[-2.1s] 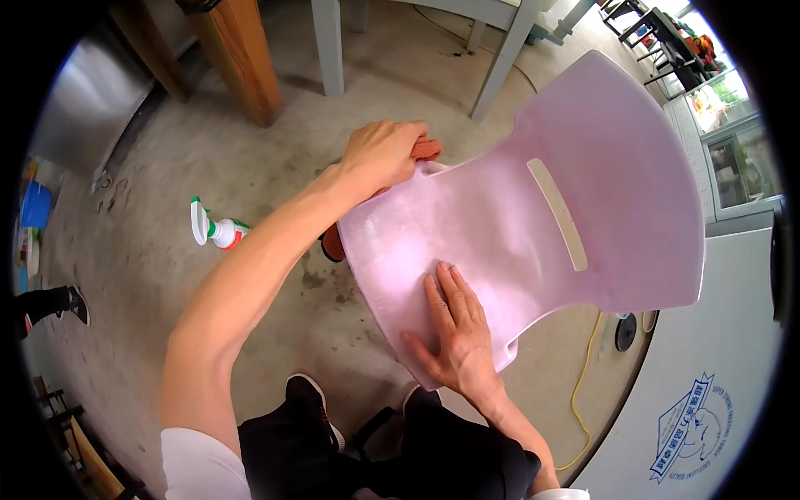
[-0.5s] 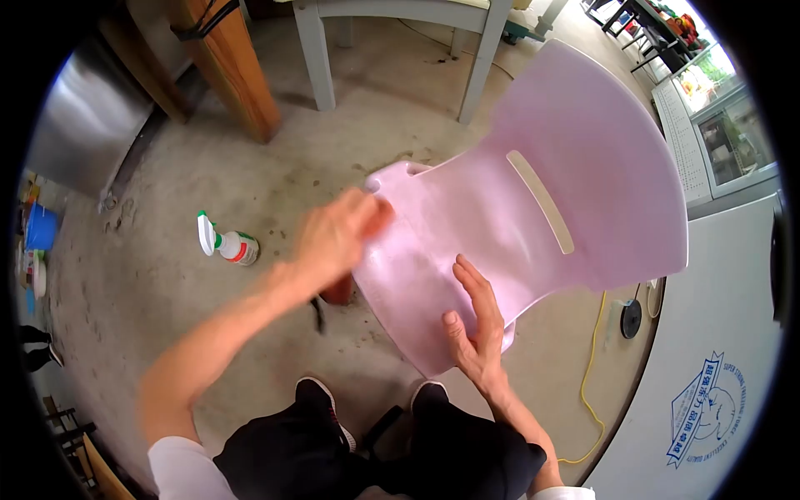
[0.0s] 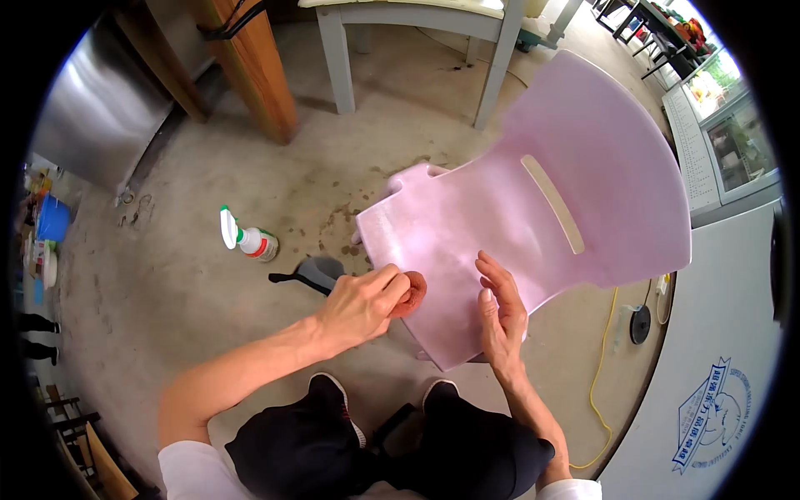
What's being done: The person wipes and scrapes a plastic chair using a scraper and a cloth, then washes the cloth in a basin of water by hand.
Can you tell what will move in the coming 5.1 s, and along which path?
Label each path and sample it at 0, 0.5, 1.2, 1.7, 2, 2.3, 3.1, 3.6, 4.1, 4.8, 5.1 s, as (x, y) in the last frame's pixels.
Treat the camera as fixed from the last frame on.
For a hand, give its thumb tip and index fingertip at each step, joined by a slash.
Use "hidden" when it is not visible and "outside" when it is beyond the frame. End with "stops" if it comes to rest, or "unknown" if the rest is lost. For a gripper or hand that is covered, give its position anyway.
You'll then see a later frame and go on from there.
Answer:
pink plastic chair: (515, 215) (510, 213) (452, 88) (452, 88) (452, 88) (452, 88) (452, 88) (452, 88) (474, 98) (468, 102) (457, 103)
orange and grey cloth: (402, 292) (370, 359) (329, 179) (364, 193) (450, 234) (430, 141) (467, 111) (465, 111) (369, 81) (377, 154) (370, 101)
left hand: (390, 297)/(395, 294) (397, 345)/(394, 338) (330, 138)/(338, 153) (341, 134)/(336, 119) (417, 257)/(430, 222) (396, 68)/(409, 64) (469, 150)/(473, 138) (473, 156)/(480, 142) (399, 92)/(379, 75) (392, 133)/(376, 115) (401, 87)/(387, 69)
right hand: (481, 289)/(480, 261) (458, 344)/(468, 300) (362, 205)/(377, 154) (400, 206)/(392, 184) (518, 155)/(484, 142) (507, 140)/(487, 129) (465, 172)/(484, 146) (451, 140)/(478, 103) (449, 147)/(470, 125) (436, 146)/(456, 125) (434, 149)/(453, 124)

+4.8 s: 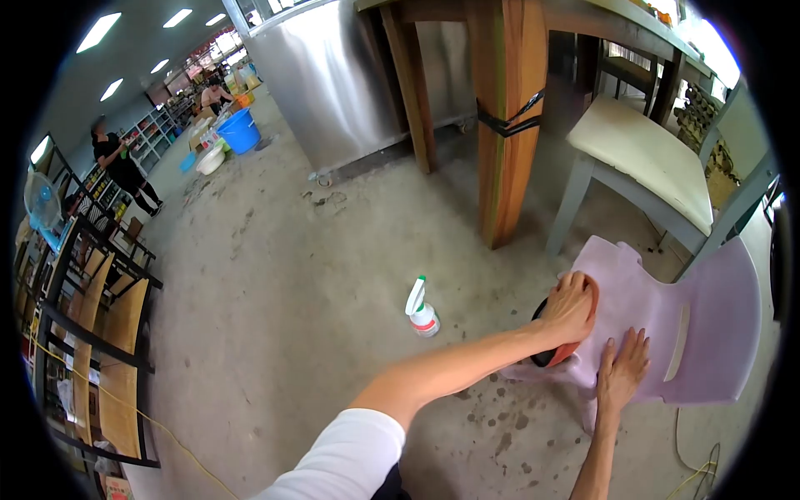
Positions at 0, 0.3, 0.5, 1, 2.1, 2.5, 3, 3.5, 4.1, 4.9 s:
pink plastic chair: (656, 327) (650, 325) (649, 326) (668, 334) (669, 331) (670, 329) (672, 330) (670, 331) (671, 336) (668, 342)
orange and grey cloth: (570, 325) (584, 269) (584, 271) (546, 347) (573, 287) (592, 268) (598, 275) (595, 282) (622, 299) (567, 340)
left hand: (590, 315)/(587, 291) (612, 271)/(609, 248) (611, 268)/(608, 246) (563, 331)/(565, 320) (580, 279)/(584, 274) (604, 267)/(603, 257) (598, 278)/(604, 269) (599, 278)/(604, 274) (638, 317)/(642, 314) (553, 352)/(570, 344)
right hand: (613, 344)/(635, 331) (610, 345)/(633, 329) (612, 345)/(634, 330) (615, 343)/(637, 333) (611, 345)/(633, 334) (610, 344)/(630, 334) (610, 345)/(631, 335) (612, 347)/(633, 333) (616, 344)/(650, 329) (659, 380)/(646, 359)

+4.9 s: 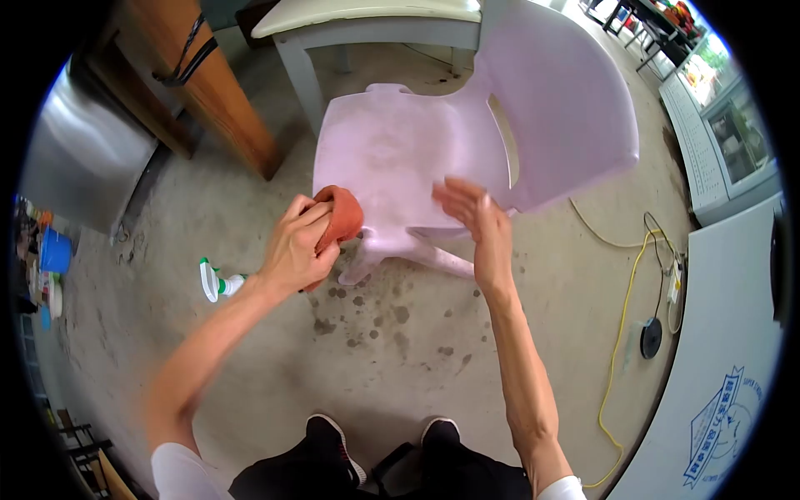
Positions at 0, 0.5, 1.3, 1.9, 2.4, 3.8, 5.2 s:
pink plastic chair: (472, 144) (467, 160) (457, 164) (458, 165) (467, 159) (457, 150) (461, 149)
orange and grey cloth: (335, 222) (420, 271) (422, 273) (444, 314) (486, 284) (387, 279) (501, 280)
left hand: (329, 245)/(341, 224) (452, 286)/(458, 267) (432, 290)/(441, 273) (434, 276)/(437, 269) (469, 269)/(452, 258) (371, 257)/(353, 237) (479, 312)/(481, 266)
right hand: (489, 192)/(459, 178) (482, 281)/(484, 253) (495, 287)/(498, 264) (511, 282)/(512, 262) (474, 265)/(468, 255) (426, 247)/(425, 246) (427, 245)/(426, 248)

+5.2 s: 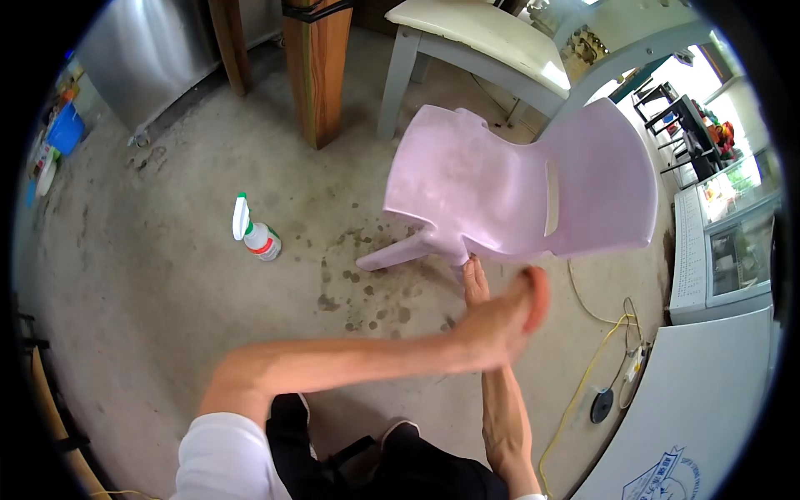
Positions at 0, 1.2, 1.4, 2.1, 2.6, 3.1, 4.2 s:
pink plastic chair: (519, 194) (528, 194) (523, 194) (523, 214) (519, 214) (514, 215) (512, 211)
orange and grey cloth: (535, 300) (444, 173) (422, 284) (410, 191) (396, 215) (318, 263) (397, 358)
left hand: (511, 320)/(523, 285) (447, 170)/(452, 167) (445, 269)/(452, 266) (424, 177)/(422, 156) (413, 193)/(413, 181) (334, 222)/(351, 238) (419, 339)/(423, 338)
right hand: (464, 259)/(457, 262) (474, 260)/(461, 265) (476, 267)/(458, 272) (485, 293)/(463, 296) (491, 293)/(464, 297) (514, 329)/(499, 325) (476, 250)/(497, 227)

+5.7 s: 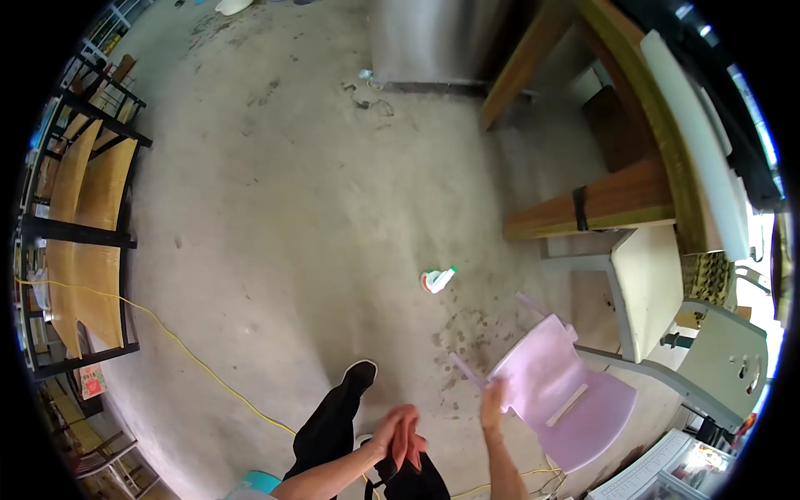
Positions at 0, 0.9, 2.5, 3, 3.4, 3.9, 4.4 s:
pink plastic chair: (556, 390) (569, 371) stops
orange and grey cloth: (405, 442) (405, 479) hidden outside outside outside outside
white and green spray bottle: (436, 280) (442, 287) (144, 219) (129, 152) (137, 114) (148, 53) (142, 53)
left hand: (403, 410)/(415, 412) (442, 297)/(441, 285) (134, 208)/(146, 200) (124, 139)/(136, 136) (132, 104)/(134, 109) (145, 45)/(147, 50) (139, 47)/(139, 52)
right hand: (482, 388)/(500, 378) (418, 475)/(409, 472) outside outside outside outside outside

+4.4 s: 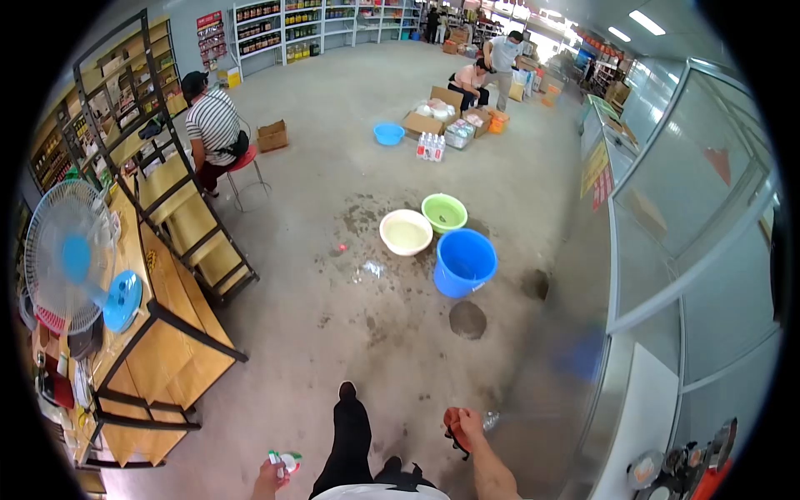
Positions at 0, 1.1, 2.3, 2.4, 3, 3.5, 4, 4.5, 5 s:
orange and grey cloth: (456, 430) (444, 257) (405, 199) (405, 202) (409, 225) (408, 230) (407, 229) (405, 236) (403, 242)
white and green spray bottle: (284, 464) (325, 237) (368, 187) (369, 189) (387, 197) stops
left hand: (282, 463)/(280, 459) (325, 234)/(325, 233) (369, 186)/(369, 187) (370, 188)/(370, 188) (387, 193)/(387, 194) (392, 229)/(401, 226) (406, 226)/(412, 225) (412, 230)/(412, 229) (394, 239)/(405, 237)
right hand: (460, 411)/(456, 418) (452, 238)/(447, 243) (412, 195)/(415, 198) (409, 199)/(413, 201) (392, 226)/(399, 226) (393, 239)/(399, 238) (417, 234)/(411, 232) (414, 237)/(412, 235) (400, 244)/(409, 245)

